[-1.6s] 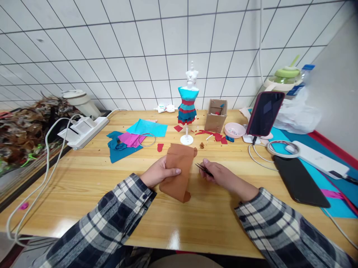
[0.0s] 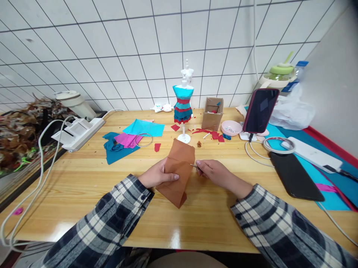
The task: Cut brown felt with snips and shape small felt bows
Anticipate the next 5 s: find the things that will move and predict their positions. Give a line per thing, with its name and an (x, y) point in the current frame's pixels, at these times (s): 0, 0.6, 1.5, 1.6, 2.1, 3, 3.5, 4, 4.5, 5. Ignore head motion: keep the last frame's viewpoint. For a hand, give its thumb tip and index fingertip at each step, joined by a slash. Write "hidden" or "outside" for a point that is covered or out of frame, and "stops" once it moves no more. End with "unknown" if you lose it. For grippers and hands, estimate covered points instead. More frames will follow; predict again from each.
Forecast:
black thread snips: (197, 167) (197, 167) (193, 169) (193, 168) (193, 169) (192, 171) (192, 170) (190, 170) stops
left hand: (181, 178)/(185, 162) (181, 178)/(186, 162) (183, 169)/(184, 158) (184, 171)/(184, 159) (185, 168)/(183, 157) (184, 168)/(181, 153) (184, 169)/(181, 151) (186, 169)/(180, 146) (186, 168)/(180, 146) (187, 171)/(183, 149)
right hand: (196, 160)/(200, 175) (195, 161)/(201, 175) (192, 166)/(200, 177) (191, 167)/(199, 178) (192, 167)/(195, 176) (191, 169)/(196, 178) (192, 168)/(195, 178) (189, 169)/(196, 178) stops

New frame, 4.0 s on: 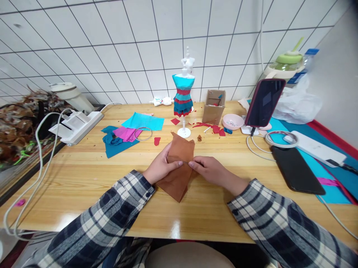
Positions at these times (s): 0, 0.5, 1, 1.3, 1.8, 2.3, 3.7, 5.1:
large brown felt sheet: (178, 168) (179, 169) (179, 170) (179, 171) (178, 171) (179, 171) (179, 176) (181, 178)

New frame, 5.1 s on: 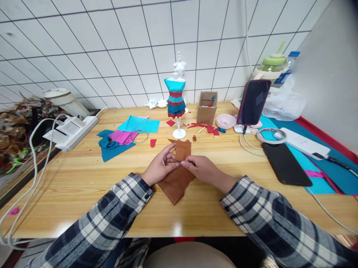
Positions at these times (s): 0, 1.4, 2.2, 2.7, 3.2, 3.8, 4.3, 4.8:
large brown felt sheet: (177, 178) (176, 179) (176, 181) (175, 181) (144, 135) stops
small brown felt piece: hidden hidden hidden (189, 141) (188, 145) (187, 145) (184, 149) (183, 151)
black thread snips: (182, 163) (181, 163) (181, 164) (186, 159) (199, 152) (202, 144) (204, 144) (201, 144)
left hand: (181, 164)/(176, 143) (184, 165)/(177, 142) (183, 167)/(177, 142) (181, 167)/(182, 147) (138, 133)/(130, 122) (193, 161)/(180, 137) (182, 153)/(182, 153) (188, 157)/(189, 158)
right hand: (182, 162)/(188, 170) (182, 162)/(189, 169) (182, 163)/(189, 170) (185, 160)/(192, 167) (196, 155)/(197, 136) (191, 149)/(196, 149) stops

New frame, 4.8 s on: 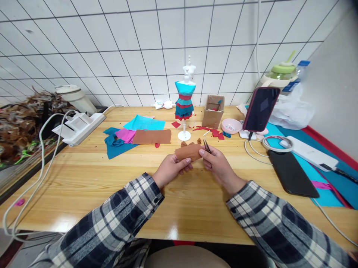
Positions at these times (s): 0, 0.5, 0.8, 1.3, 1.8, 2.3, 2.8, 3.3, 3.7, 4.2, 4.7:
small brown felt piece: (189, 153) (193, 158) (181, 143) (184, 146) (181, 143) (183, 146) (184, 146) (184, 146) (185, 148) (187, 149) (184, 145)
black thread snips: (207, 147) (209, 151) (198, 159) (195, 164) (194, 163) (193, 164) (194, 165) (192, 162) stops
left hand: (193, 160)/(194, 160) (196, 164)/(194, 170) (184, 152)/(185, 152) (187, 153)/(187, 154) (184, 151)/(185, 155) (186, 153)/(188, 156) (187, 154)/(187, 158) (187, 154)/(187, 157) (188, 155)/(188, 158) (189, 156)/(190, 157) (187, 154)/(185, 158)
right hand: (199, 151)/(200, 152) (200, 149)/(202, 153) (196, 153)/(194, 161) (191, 161)/(191, 166) (191, 162)/(191, 167) (190, 162)/(189, 165) (189, 161)/(189, 165) (190, 160)/(192, 167) stops

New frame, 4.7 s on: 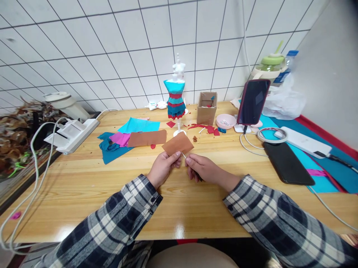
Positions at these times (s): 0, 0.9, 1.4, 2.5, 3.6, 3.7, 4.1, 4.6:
small brown felt piece: (178, 144) (183, 147) (185, 150) (184, 147) (183, 149) stops
left hand: (182, 153)/(180, 157) (184, 155)/(184, 157) (183, 155)/(184, 150) (183, 154)/(183, 149) (182, 153)/(182, 148) stops

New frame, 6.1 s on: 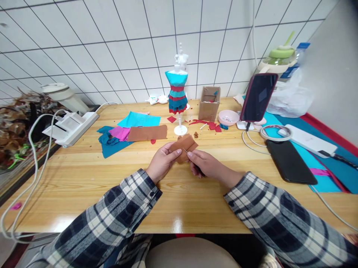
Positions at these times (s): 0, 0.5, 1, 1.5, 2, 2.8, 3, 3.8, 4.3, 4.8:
left hand: (184, 151)/(185, 142) (184, 152)/(185, 143) (184, 152)/(184, 147) (181, 148)/(182, 148) (183, 150)/(183, 151) (184, 150)/(185, 150) (184, 151)/(185, 150) (184, 150)/(184, 151) (186, 153)/(184, 157) (188, 153)/(185, 156)

